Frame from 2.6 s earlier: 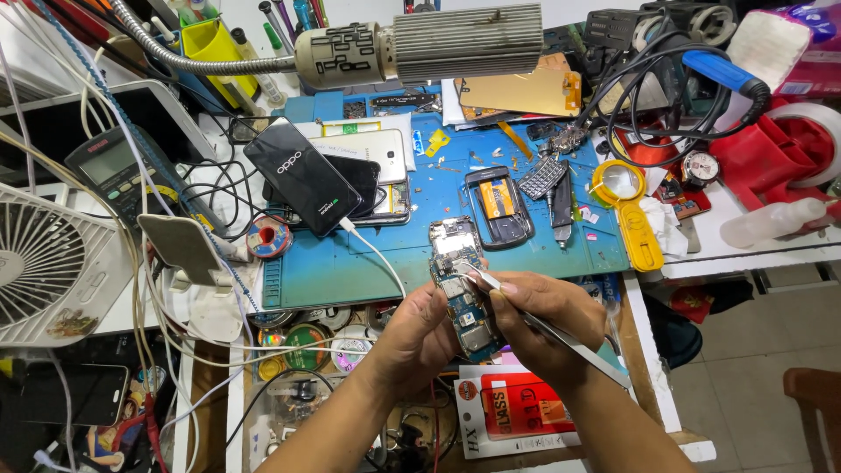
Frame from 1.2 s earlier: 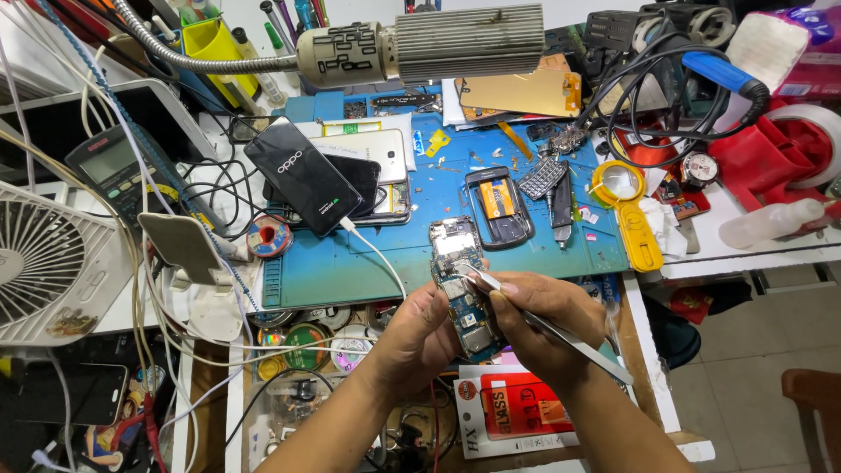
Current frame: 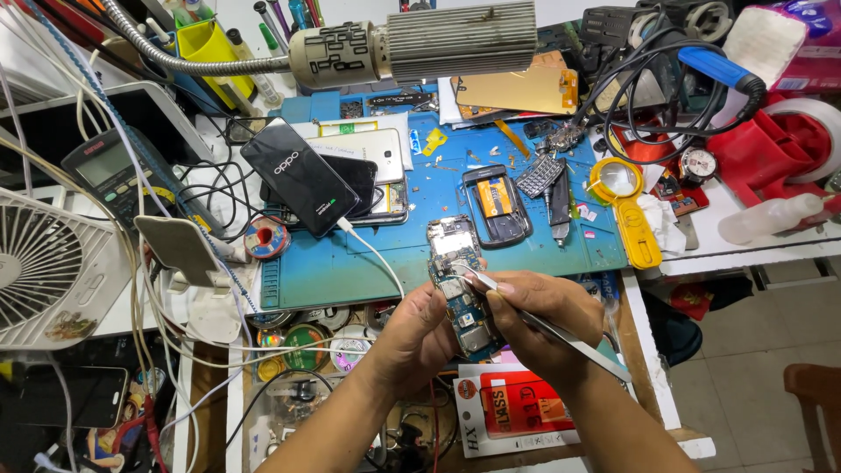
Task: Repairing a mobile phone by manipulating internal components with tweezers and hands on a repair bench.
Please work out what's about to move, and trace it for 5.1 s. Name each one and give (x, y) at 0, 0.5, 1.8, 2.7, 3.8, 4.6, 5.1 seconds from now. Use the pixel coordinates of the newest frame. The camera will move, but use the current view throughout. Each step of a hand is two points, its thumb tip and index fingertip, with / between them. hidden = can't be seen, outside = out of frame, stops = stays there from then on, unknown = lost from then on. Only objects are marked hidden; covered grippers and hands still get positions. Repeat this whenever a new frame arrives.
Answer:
metal tweezers: (547, 326) (547, 327) (560, 319) (584, 195) stops
phone circuit board with screen and keypad: (464, 309) (464, 309) (465, 308) (403, 258) (394, 230) (395, 276) (399, 274)
left hand: (440, 296)/(486, 266) (442, 297)/(483, 273) (443, 298)/(482, 268) (371, 246)/(432, 231) (401, 236)/(352, 185) (403, 299)/(393, 218) (404, 303)/(394, 222)
right hand: (493, 298)/(498, 295) (493, 297)/(498, 294) (498, 296)/(509, 290) (588, 217)/(613, 210) (542, 208)/(545, 203) (487, 281)/(493, 270) (488, 274)/(496, 263)

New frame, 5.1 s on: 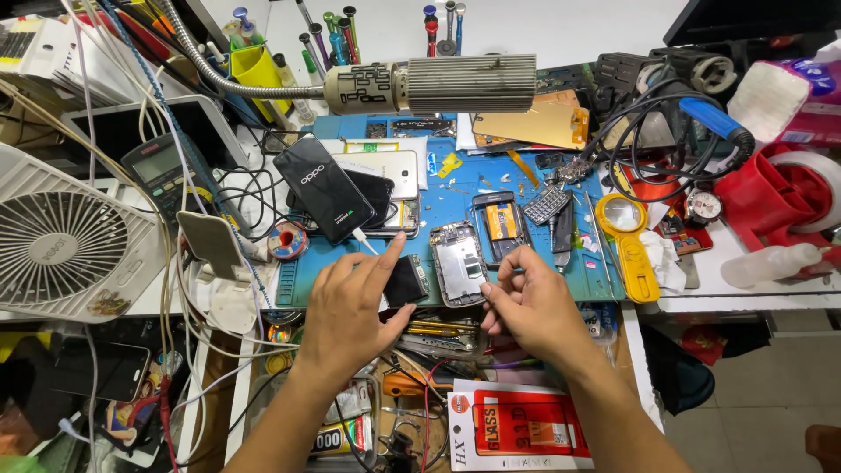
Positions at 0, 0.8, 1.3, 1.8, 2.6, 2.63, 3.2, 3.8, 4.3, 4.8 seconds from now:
phone circuit board with screen and keypad: (401, 282) (389, 282) (381, 282) stops
silver and black phone midframe: (459, 264) (411, 271) (435, 290) (443, 305) (442, 301) (442, 301) (447, 302) (449, 302) (448, 303) (441, 297)
black utility knife: (562, 230) (562, 230) (562, 230) (574, 222) (516, 268) (514, 269) (512, 265) (522, 259) (506, 264) (510, 256)
left hand: (405, 312)/(402, 235) (410, 258)/(391, 221) (438, 277)/(423, 236) (451, 291)/(440, 256) (448, 286)/(443, 254) (449, 287)/(444, 254) (453, 288)/(450, 255) (455, 290)/(453, 256) (454, 290)/(451, 254) (448, 279)/(447, 250)
right hand: (487, 291)/(495, 282) (576, 238)/(579, 224) (597, 251)/(607, 235) (582, 242)/(587, 226) (471, 277)/(491, 266) (473, 278)/(491, 267) (477, 279)/(481, 262) (487, 275)/(497, 263) (473, 281)/(480, 262) (471, 271)/(482, 252)

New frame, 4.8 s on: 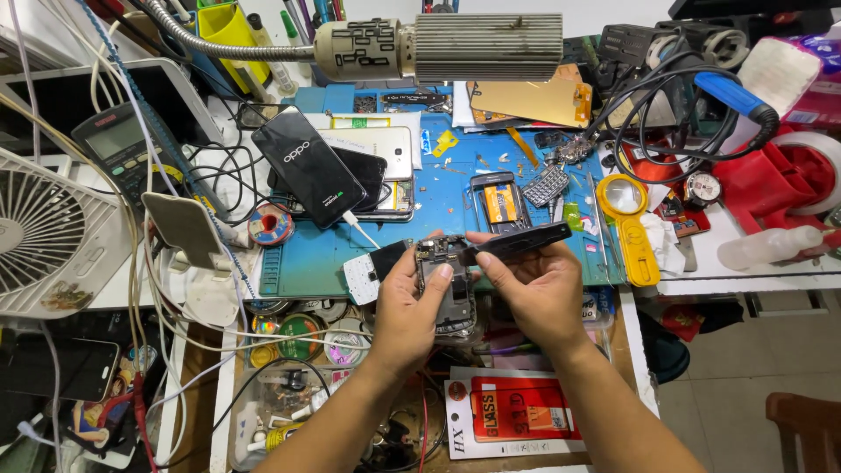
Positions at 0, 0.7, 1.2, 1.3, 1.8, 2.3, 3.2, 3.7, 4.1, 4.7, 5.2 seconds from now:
silver and black phone midframe: (445, 286) (442, 284) (449, 289) (448, 290) (459, 311) (462, 313) (460, 316) (454, 311) (423, 279) (413, 265) (421, 264)
black utility knife: (518, 242) (521, 241) (521, 246) (518, 244) (514, 227) (503, 230) (484, 244) (488, 247) (564, 198) (581, 220) (581, 220)
left hand: (450, 266)/(447, 235) (447, 268)/(443, 237) (449, 272)/(446, 236) (448, 271)/(444, 236) (475, 296)/(471, 257) (483, 300)/(478, 259) (479, 303)/(475, 270) (471, 297)/(465, 263) (430, 263)/(415, 231) (401, 254)/(372, 214) (419, 265)/(385, 214)
right hand: (474, 257)/(486, 238) (480, 255)/(495, 235) (474, 264)/(490, 245) (477, 259)/(495, 241) (499, 246)/(502, 247) (491, 253)/(497, 257) (479, 270)/(480, 272) (478, 268)/(478, 268) (559, 228)/(574, 206) (458, 264)/(466, 256) (459, 265)/(461, 266)

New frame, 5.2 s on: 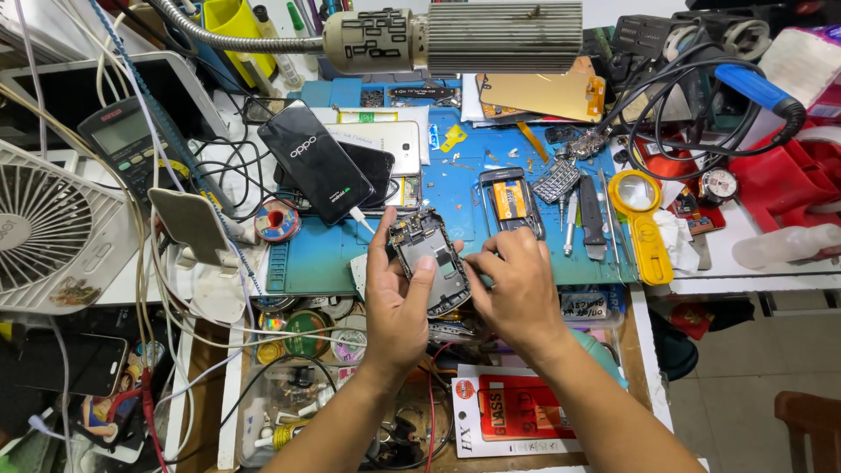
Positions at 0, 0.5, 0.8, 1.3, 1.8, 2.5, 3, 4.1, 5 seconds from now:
silver and black phone midframe: (430, 261) (454, 273) (456, 275) (457, 276) (458, 280) (456, 279) (454, 279) (457, 280) (460, 283)
left hand: (427, 262)/(393, 210) (452, 280)/(428, 222) (456, 280)/(432, 219) (456, 280)/(433, 219) (456, 278)/(431, 221) (453, 274)/(428, 214) (451, 272)/(424, 214) (461, 285)/(431, 220) (464, 289)/(438, 222)
right hand: (467, 263)/(469, 263) (484, 257)/(481, 254) (486, 258)/(484, 254) (483, 260)/(483, 257) (485, 262)/(486, 260) (499, 250)/(504, 226) (502, 251)/(502, 233) (493, 256)/(494, 244) (485, 267)/(491, 251)

